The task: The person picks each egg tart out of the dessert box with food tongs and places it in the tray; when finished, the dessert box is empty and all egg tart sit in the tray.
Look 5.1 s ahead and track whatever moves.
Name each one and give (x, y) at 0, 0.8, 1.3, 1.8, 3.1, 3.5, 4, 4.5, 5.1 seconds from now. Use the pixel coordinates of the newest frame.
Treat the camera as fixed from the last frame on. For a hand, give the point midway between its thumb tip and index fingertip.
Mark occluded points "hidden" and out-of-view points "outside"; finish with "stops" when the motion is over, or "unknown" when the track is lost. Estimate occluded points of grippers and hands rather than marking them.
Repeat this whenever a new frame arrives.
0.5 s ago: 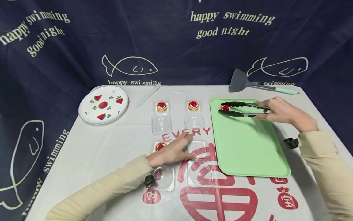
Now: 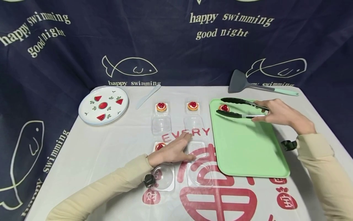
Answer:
black-tipped metal food tongs: (245, 108) (238, 115) (215, 130) (193, 139) (180, 142) (183, 140) (223, 125) (264, 112) (268, 114)
egg tart with red topping: (161, 147) (161, 147) (161, 147) (161, 147) (161, 149) (163, 147) (197, 126) (240, 108) (247, 110)
left hand: (198, 147) (172, 139) (159, 146) (159, 148) stops
right hand: (258, 111) (249, 118) (225, 129) (203, 139) (189, 146) (195, 145) (233, 127) (277, 116) (280, 117)

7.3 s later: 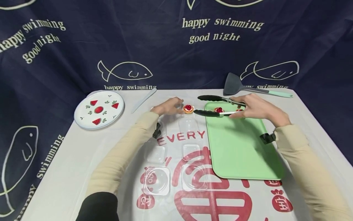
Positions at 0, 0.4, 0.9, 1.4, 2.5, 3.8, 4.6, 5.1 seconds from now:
black-tipped metal food tongs: (225, 107) (213, 104) (205, 103) (208, 103) (247, 130) (247, 129) (218, 115) (185, 104)
egg tart with red topping: (188, 109) (188, 109) (188, 108) (189, 106) (223, 129) stops
left hand: (187, 107) (187, 107) (188, 108) (188, 108) (187, 107) (176, 98) (153, 108) (154, 109)
right hand: (234, 108) (220, 104) (214, 102) (217, 103) (258, 132) (258, 131) (228, 116) (195, 105)

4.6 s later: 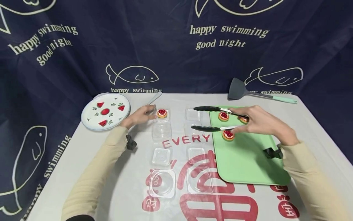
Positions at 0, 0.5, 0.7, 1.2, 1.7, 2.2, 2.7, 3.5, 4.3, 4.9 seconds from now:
black-tipped metal food tongs: (223, 119) (191, 108) (186, 105) (179, 105) (177, 106) (187, 105) (227, 116) (278, 137) (292, 135) (305, 132)
egg tart with red topping: (162, 113) (162, 113) (162, 113) (162, 113) (162, 113) (169, 110) (203, 116) (250, 133) (248, 135) (248, 135)
right hand: (233, 120) (201, 109) (195, 106) (187, 104) (184, 105) (197, 105) (237, 116) (292, 140) (301, 137) (314, 139)

